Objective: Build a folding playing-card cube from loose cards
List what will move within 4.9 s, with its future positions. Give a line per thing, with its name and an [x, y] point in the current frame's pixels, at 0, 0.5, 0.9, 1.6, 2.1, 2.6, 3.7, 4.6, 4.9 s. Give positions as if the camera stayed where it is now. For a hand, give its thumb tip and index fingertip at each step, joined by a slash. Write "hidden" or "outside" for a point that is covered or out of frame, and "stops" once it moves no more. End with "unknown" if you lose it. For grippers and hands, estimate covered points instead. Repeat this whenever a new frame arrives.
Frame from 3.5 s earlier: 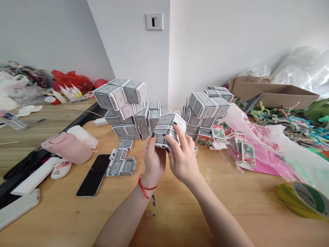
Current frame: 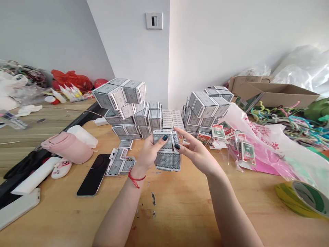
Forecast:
left hand: [167, 138]/[168, 136] [168, 136]/[171, 134] [172, 139]/[171, 133] [172, 141]/[171, 133] [173, 141]/[172, 133] [171, 140]/[169, 133] [171, 139]/[168, 135] [169, 136]/[168, 134] [164, 135]/[163, 132]
right hand: [179, 146]/[175, 128] [179, 144]/[177, 130] [179, 142]/[178, 129] [179, 145]/[177, 130] [181, 146]/[178, 131] [177, 148]/[175, 131] [176, 147]/[175, 132] [177, 145]/[177, 129] [181, 140]/[181, 126]

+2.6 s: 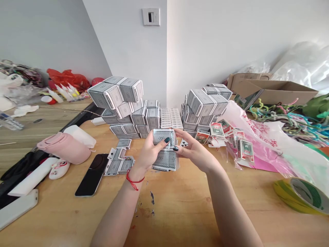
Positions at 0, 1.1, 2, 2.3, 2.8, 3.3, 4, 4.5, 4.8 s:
joined playing-card cubes: [165, 149] [166, 149] [167, 146] [167, 145] [163, 143] [163, 144] [165, 152] [160, 157] [159, 158]
left hand: [169, 139]/[167, 132] [169, 138]/[166, 134] [166, 135]/[166, 133] [162, 134]/[161, 131] [161, 149]/[166, 131] [150, 130]/[166, 137] [161, 135]/[166, 134] [161, 141]/[166, 137] [160, 135]/[167, 138]
right hand: [175, 147]/[173, 130] [174, 146]/[173, 131] [175, 144]/[176, 127] [179, 139]/[180, 125] [180, 156]/[176, 127] [175, 150]/[170, 133] [174, 152]/[168, 133] [174, 151]/[170, 133] [174, 150]/[171, 130]

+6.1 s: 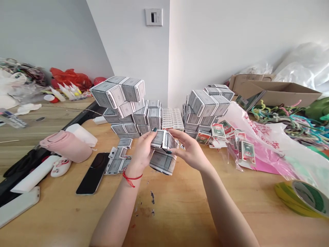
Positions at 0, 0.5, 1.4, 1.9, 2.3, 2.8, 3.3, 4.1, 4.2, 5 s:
joined playing-card cubes: [163, 151] [163, 153] [162, 151] [163, 151] [163, 151] [163, 152] [163, 153] [160, 153] [161, 154] [166, 158]
left hand: [158, 131]/[160, 135] [161, 133]/[162, 138] [162, 135]/[161, 142] [164, 135]/[161, 145] [163, 135]/[161, 143] [163, 135]/[161, 142] [162, 135]/[159, 143] [162, 135]/[159, 141] [162, 135]/[159, 140] [162, 135]/[163, 138]
right hand: [169, 152]/[169, 131] [171, 152]/[169, 134] [167, 160]/[176, 145] [166, 162]/[179, 148] [167, 161]/[178, 148] [167, 160]/[178, 148] [167, 159]/[178, 147] [167, 161]/[166, 147] [168, 160]/[167, 148] [167, 156]/[175, 144]

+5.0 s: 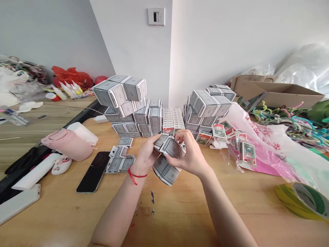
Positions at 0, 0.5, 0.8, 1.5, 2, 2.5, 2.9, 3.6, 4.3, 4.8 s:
joined playing-card cubes: [167, 158] [170, 161] [167, 159] [168, 161] [167, 159] [166, 158] [164, 158] [162, 156] [161, 155] [160, 156]
right hand: [168, 156]/[176, 144] [169, 155]/[180, 147] [171, 157]/[179, 149] [171, 157]/[179, 150] [170, 156]/[173, 143] [171, 152]/[169, 143] [170, 152]/[168, 146] [174, 147]/[169, 153] [167, 148]/[167, 140] [159, 164]/[163, 135]

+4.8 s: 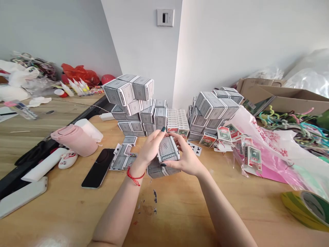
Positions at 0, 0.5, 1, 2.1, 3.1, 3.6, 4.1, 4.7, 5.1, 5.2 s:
joined playing-card cubes: [166, 155] [174, 148] [173, 149] [172, 146] [177, 140] [182, 137] [182, 138] [181, 136] [180, 139] [180, 140]
left hand: [165, 130]/[169, 136] [163, 132]/[174, 129] [160, 133]/[172, 131] [172, 138]/[173, 128] [178, 156]/[169, 123] [179, 155]/[167, 120] [175, 144]/[172, 130] [172, 138]/[170, 124] [175, 144]/[170, 121] [178, 151]/[172, 122]

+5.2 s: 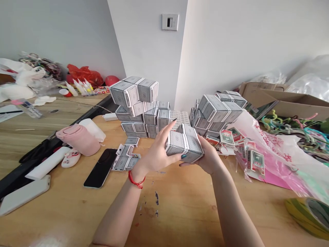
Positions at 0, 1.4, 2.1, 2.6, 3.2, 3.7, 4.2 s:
joined playing-card cubes: [184, 143] [182, 152] [180, 150] [180, 157] [169, 133] [176, 135] [177, 136]
left hand: [183, 153]/[177, 124] [159, 139]/[173, 140] [168, 137]/[173, 139] [175, 141]/[177, 144] [145, 127]/[153, 127] [149, 140]/[157, 135] [153, 138]/[161, 132]
right hand: [198, 134]/[187, 132] [207, 150]/[197, 145] [196, 148]/[192, 140] [194, 139]/[185, 142] [196, 145]/[196, 137] [183, 151]/[179, 139] [183, 152]/[176, 142]

